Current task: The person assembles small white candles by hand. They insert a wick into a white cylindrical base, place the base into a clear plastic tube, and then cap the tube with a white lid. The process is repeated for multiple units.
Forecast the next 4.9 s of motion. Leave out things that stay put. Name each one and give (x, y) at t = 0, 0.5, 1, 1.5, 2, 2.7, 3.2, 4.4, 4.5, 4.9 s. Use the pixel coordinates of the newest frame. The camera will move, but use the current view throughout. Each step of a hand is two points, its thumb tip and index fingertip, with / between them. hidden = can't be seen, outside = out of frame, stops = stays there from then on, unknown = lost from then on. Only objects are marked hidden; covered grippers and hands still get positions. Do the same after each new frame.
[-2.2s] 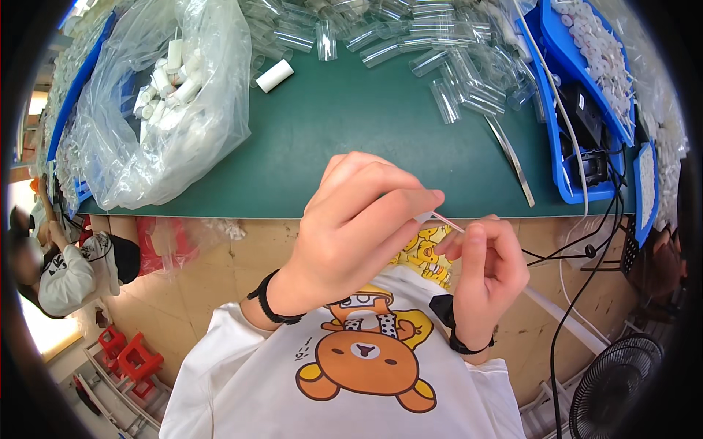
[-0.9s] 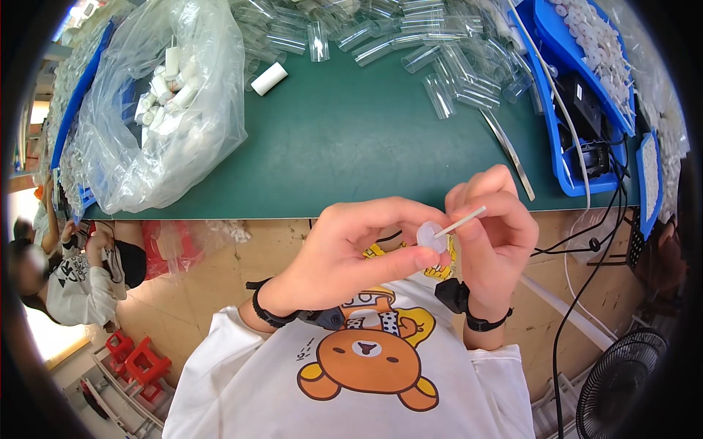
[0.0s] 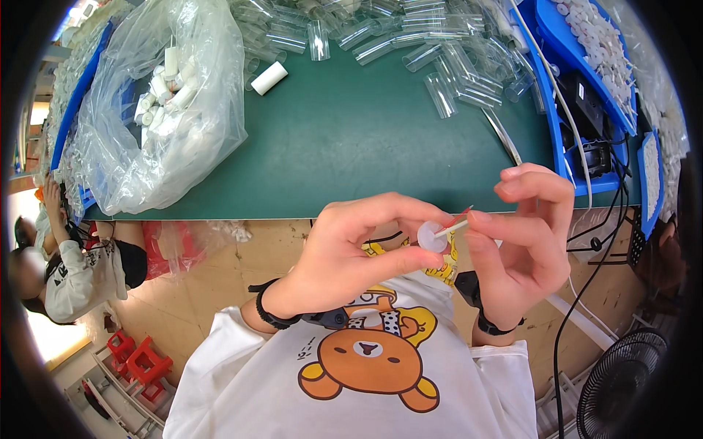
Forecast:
translucent cap with wick and red wires: (432, 236) (427, 229) (420, 213) (477, 201) (482, 199) (471, 178) (476, 188) (441, 187) (446, 185) (455, 178)
white cylindrical base: (269, 77) (269, 77) (269, 77) (272, 72) (353, 104) (417, 143) (405, 176) (420, 195) (425, 194) (435, 197)
left hand: (432, 262)/(443, 218) (428, 259)/(434, 212) (411, 226)/(431, 190) (308, 106)/(291, 62) (320, 129)/(309, 82) (408, 162)/(417, 117) (406, 191)/(402, 149) (423, 214)/(419, 177) (425, 213)/(422, 177) (435, 213)/(432, 177)
right hand: (458, 238)/(474, 217) (439, 267)/(448, 232) (427, 250)/(446, 190) (467, 219)/(474, 179) (476, 219)/(482, 181) (470, 188)/(472, 157) (469, 208)/(484, 170) (427, 204)/(449, 173) (432, 200)/(458, 171) (436, 195)/(467, 169)

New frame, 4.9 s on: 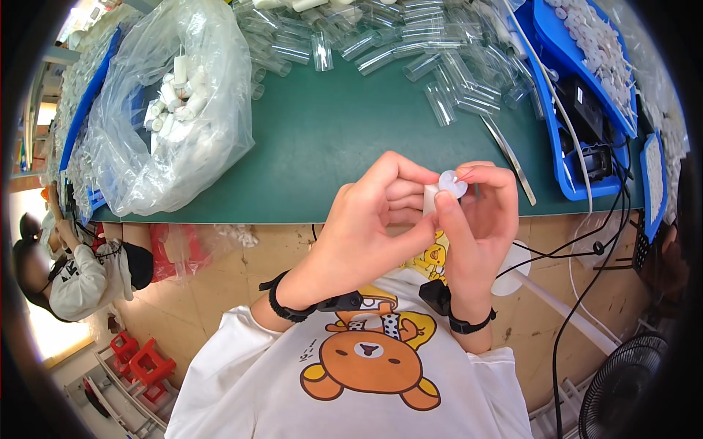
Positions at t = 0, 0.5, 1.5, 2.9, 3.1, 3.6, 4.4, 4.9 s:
translucent cap with wick and red wires: (453, 184) (443, 182) (453, 210) (456, 229) (458, 242) (472, 246) (492, 238) (530, 225)
white cylindrical base: (432, 202) (433, 207) (424, 213) (427, 229) (429, 239) (443, 235) (466, 228) (514, 217)
left hand: (434, 218)/(431, 183) (428, 218)/(418, 184) (428, 234)/(425, 196) (424, 249)/(425, 223) (421, 259)/(429, 236) (420, 258)/(435, 227) (418, 219)/(428, 189) (447, 151)/(444, 111)
right hand: (434, 201)/(464, 175) (438, 191)/(451, 172) (446, 224)/(473, 186) (428, 250)/(464, 221) (428, 263)/(450, 222) (438, 258)/(458, 229) (464, 238)/(481, 225) (524, 224)/(525, 210)

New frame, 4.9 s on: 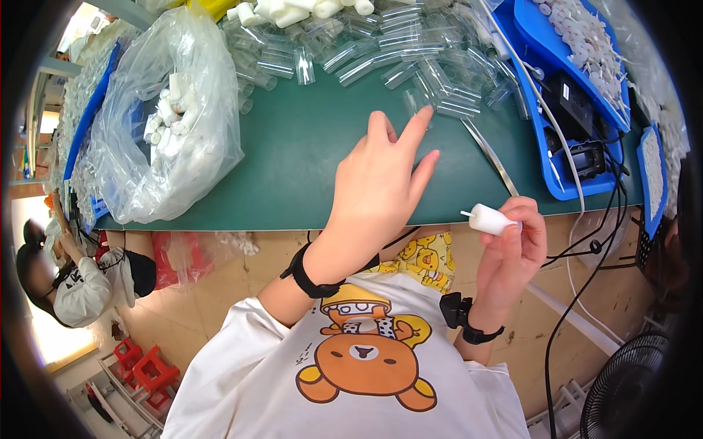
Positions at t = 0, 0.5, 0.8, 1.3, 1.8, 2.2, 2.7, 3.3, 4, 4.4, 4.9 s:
translucent cap with wick and red wires: (513, 227) (508, 224) (501, 236) (489, 242) (464, 230) (470, 238) (445, 239) (439, 254) (418, 234) (407, 226) (398, 223)
white cylindrical base: (489, 219) (481, 217) (468, 234) (458, 242) (437, 224) (438, 234) (415, 239) (415, 254) (400, 256) (394, 252) (385, 246)
clear plastic tube: (417, 109) (387, 192) (408, 233) (406, 243) (399, 221) (401, 230) (396, 239) (405, 253) (394, 256) (389, 253) (380, 246)
left hand: (428, 157)/(424, 117) (398, 189)/(405, 144) (391, 248)/(429, 208) (403, 267)/(431, 223) (403, 240)/(416, 204) (410, 253)/(420, 218) (410, 262)/(415, 221) (421, 278)/(419, 243) (405, 212)/(410, 269) (400, 225)/(400, 266) (392, 224)/(403, 245)
right hand: (507, 226)/(508, 212) (498, 224)/(501, 210) (485, 241)/(491, 221) (473, 245)/(478, 227) (445, 238)/(454, 219) (441, 244)/(453, 223) (412, 251)/(423, 223) (416, 290)/(416, 233) (448, 227)/(378, 192) (428, 218)/(345, 238) (411, 221)/(354, 198)

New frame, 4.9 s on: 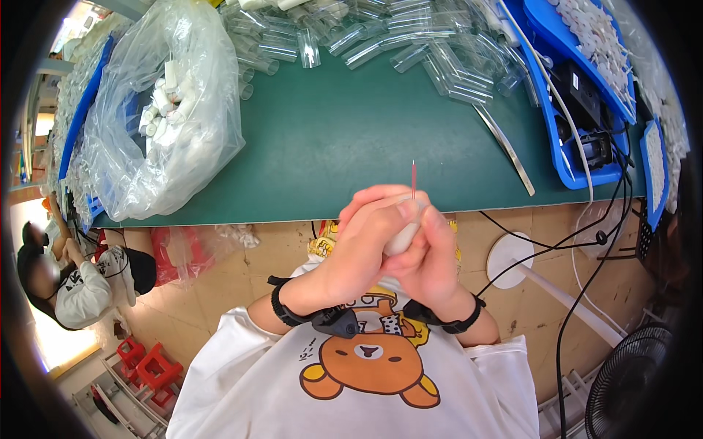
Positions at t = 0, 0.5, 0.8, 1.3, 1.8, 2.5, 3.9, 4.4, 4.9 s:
translucent cap with wick and red wires: (414, 212) (432, 246) (433, 255) (441, 283) (440, 290) (438, 258) (436, 223) (400, 209) (395, 204)
white cylindrical base: (401, 236) (395, 246) (395, 255) (406, 282) (407, 291) (413, 260) (421, 243) (390, 234) (388, 232)
clear plastic tube: (401, 236) (397, 246) (397, 255) (408, 282) (409, 291) (414, 260) (421, 243) (390, 234) (388, 232)
left hand: (408, 212)/(420, 234) (398, 268)/(402, 229) (395, 280)/(402, 239) (407, 306)/(412, 265) (413, 321)/(420, 270) (405, 261)/(402, 263) (435, 232)/(450, 240) (390, 190)/(400, 240) (372, 177)/(399, 236)
right hand: (429, 209)/(365, 186) (443, 268)/(437, 238) (452, 268)/(446, 250) (445, 292)/(446, 278) (443, 296)/(448, 287) (449, 267)/(445, 246) (481, 199)/(453, 169) (469, 214)/(441, 196) (463, 220)/(436, 204)

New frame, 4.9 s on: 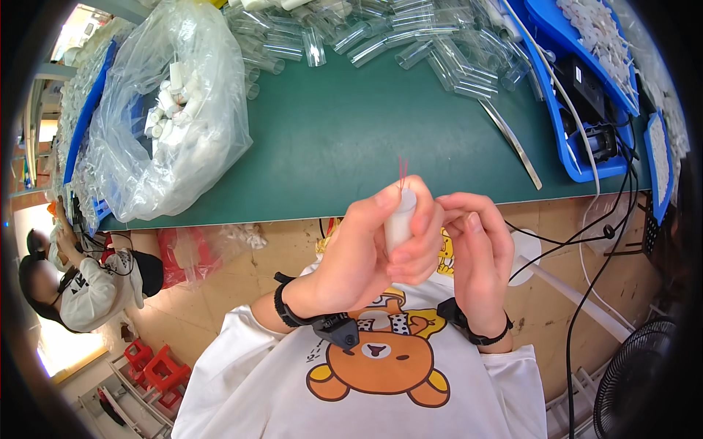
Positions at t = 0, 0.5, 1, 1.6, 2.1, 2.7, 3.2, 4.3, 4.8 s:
translucent cap with wick and red wires: (404, 200) (385, 219) (353, 212) hidden hidden hidden hidden hidden hidden
white cylindrical base: (398, 228) (377, 243) (347, 239) hidden hidden hidden hidden hidden hidden
clear plastic tube: (398, 228) (377, 243) (347, 239) hidden hidden hidden hidden hidden hidden
white cylindrical base: hidden hidden hidden hidden hidden hidden (384, 89) (377, 186) (337, 143)
left hand: (380, 173)/(409, 231) (363, 177)/(380, 252) (362, 218)/(343, 251) (95, 158)/(142, 111) (390, 144)/(379, 99) (378, 139)/(367, 97) (395, 86)/(399, 64) (397, 194)/(398, 158) (333, 135)/(342, 118)
right hand: (472, 215)/(444, 199) (474, 215)/(447, 204) (458, 216)/(434, 206) (438, 206)/(437, 190) (443, 176)/(443, 151) outside (398, 195)/(429, 144) (311, 297)/(315, 251) (610, 75)/(617, 77)

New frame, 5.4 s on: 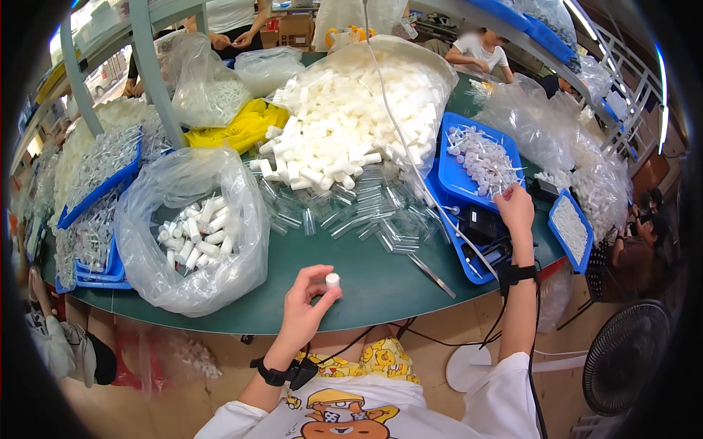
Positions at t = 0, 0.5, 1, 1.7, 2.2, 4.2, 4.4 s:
white cylindrical base: (333, 283) (335, 283) (348, 287) (357, 293) (355, 290) (347, 297) (344, 299)
translucent cap with wick and red wires: hidden (466, 235) (378, 294) (371, 287) (367, 287) (361, 294) (358, 294)
left hand: (337, 291)/(331, 272) (340, 294)/(334, 274) (342, 296)/(345, 282) (347, 299)/(352, 288) (344, 295)/(349, 285) (353, 307)/(352, 288) (350, 306)/(345, 290)
right hand: (498, 195)/(507, 196) (468, 238)/(468, 228) (381, 308)/(374, 283) (371, 299)/(367, 278) (361, 299)/(363, 276) (353, 304)/(360, 284) (355, 304)/(354, 286)

